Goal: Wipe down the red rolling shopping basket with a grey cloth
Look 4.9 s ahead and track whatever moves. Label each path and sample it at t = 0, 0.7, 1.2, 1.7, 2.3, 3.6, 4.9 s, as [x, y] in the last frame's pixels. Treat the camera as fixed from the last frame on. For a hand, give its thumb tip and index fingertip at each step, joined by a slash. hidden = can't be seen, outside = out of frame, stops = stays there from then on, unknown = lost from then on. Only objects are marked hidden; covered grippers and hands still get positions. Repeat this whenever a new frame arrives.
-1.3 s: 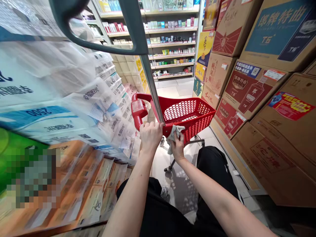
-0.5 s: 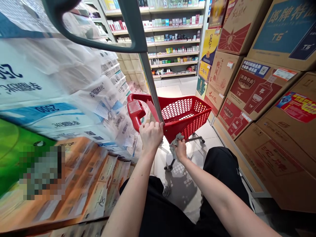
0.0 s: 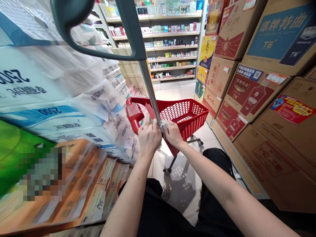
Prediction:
grey cloth: [163, 126] [172, 131] [163, 125] [150, 88] [157, 120] [182, 122] [179, 111]
left hand: [159, 128]/[156, 128] [157, 127]/[155, 132] [152, 121]/[150, 122] [151, 121]/[150, 122] [147, 122]/[148, 119] [148, 125]/[153, 125] [149, 125]/[154, 127]
right hand: [164, 127]/[162, 123] [169, 120]/[169, 124] [163, 126]/[161, 121] [148, 90]/[152, 77] [154, 119]/[157, 114] [183, 118]/[182, 118] [187, 110]/[185, 105]

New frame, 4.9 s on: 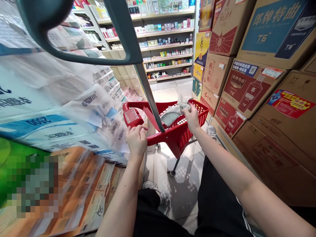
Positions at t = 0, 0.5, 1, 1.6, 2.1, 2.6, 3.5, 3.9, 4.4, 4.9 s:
red rolling shopping basket: [169, 124] [167, 121] [168, 120] [165, 119] [164, 119] [163, 117] [163, 115] stops
grey cloth: [174, 113] [167, 130] [178, 122] [177, 123] [179, 139] [179, 131] [170, 127] [170, 130] [158, 127] [158, 125]
left hand: [142, 130]/[148, 131] [141, 130]/[147, 132] [145, 129]/[150, 131] [151, 130]/[155, 132] [158, 128]/[161, 130] [162, 126]/[164, 129] [152, 122]/[154, 117] [155, 124]/[157, 128] [154, 123]/[157, 126] [153, 123]/[158, 124]
right hand: [181, 111]/[180, 106] [168, 134]/[169, 134] [182, 122]/[178, 118] [181, 126]/[178, 119] [176, 143]/[180, 137] [176, 135]/[181, 126] [169, 129]/[168, 127] [170, 133]/[170, 126] [160, 125]/[163, 129] [158, 124]/[163, 130]

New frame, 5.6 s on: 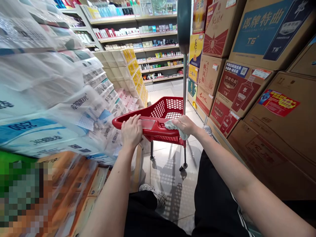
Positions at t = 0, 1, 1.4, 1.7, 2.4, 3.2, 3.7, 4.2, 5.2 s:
grey cloth: [175, 127] [179, 131] [166, 119] [170, 117] [165, 115] [166, 116] [159, 119] [153, 123] [168, 120]
left hand: [141, 122]/[143, 116] [147, 125]/[146, 118] [145, 122]/[144, 120] [148, 123]/[146, 120] [153, 123]/[149, 118] [142, 126]/[140, 134] [145, 126]/[144, 134] [145, 125]/[144, 132] [146, 125]/[146, 132]
right hand: [173, 120]/[178, 129] [168, 118]/[172, 123] [167, 119]/[171, 121] [171, 115]/[175, 120] [168, 112]/[170, 117] [169, 113]/[169, 116] [159, 116]/[162, 120] [156, 121]/[156, 120] [172, 123]/[169, 115]

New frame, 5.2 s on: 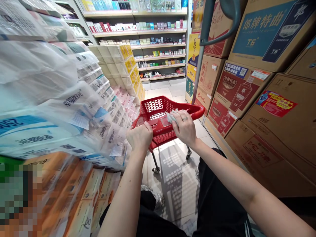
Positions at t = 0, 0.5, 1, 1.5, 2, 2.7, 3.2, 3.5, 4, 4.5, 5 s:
grey cloth: [171, 118] [169, 117] [170, 113] [163, 118] [161, 121] [147, 138] [148, 137] [150, 129] [148, 143] [148, 146] [165, 138]
left hand: [147, 123]/[146, 131] [153, 124]/[151, 132] [151, 125]/[151, 132] [150, 121]/[149, 121] [162, 124]/[159, 119] [145, 126]/[142, 130] [144, 129]/[147, 126] [153, 132]/[150, 130] [148, 129]/[146, 135] [147, 139]/[150, 139] [164, 136]/[162, 140]
right hand: [175, 122]/[172, 113] [165, 111]/[168, 115] [173, 100]/[166, 100] [171, 112]/[162, 108] [177, 108]/[175, 113] [178, 113]/[180, 119] [179, 113]/[182, 119] [180, 113]/[182, 120] [182, 113]/[184, 118] [186, 113]/[186, 116] [174, 111]/[178, 113]

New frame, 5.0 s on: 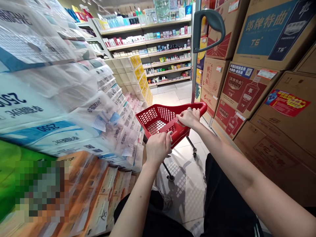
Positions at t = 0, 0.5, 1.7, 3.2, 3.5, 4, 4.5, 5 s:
grey cloth: [169, 139] [158, 136] [182, 142] [186, 134] [181, 141] [182, 138] [170, 133] [186, 128]
left hand: [169, 137]/[167, 141] [153, 140]/[158, 136] [182, 149]/[184, 140] [197, 156]/[202, 141] [179, 142]/[178, 135] [180, 146]/[181, 137] [166, 131]/[166, 129] [180, 128]/[183, 126]
right hand: [178, 114]/[182, 116] [183, 113]/[184, 116] [187, 112]/[188, 115] [187, 112]/[186, 114] [184, 111]/[185, 114] [188, 110]/[187, 113] [191, 110]/[190, 110] [193, 108]/[197, 104]

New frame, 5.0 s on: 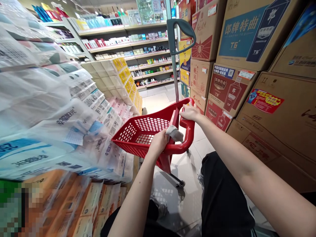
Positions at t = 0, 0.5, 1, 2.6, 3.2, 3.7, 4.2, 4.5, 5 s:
grey cloth: [173, 134] [174, 128] [180, 124] hidden [176, 146] [154, 146] [159, 144] [160, 143] [173, 141]
left hand: [167, 135]/[170, 131] [179, 133]/[172, 124] [178, 118]/[176, 111] unknown

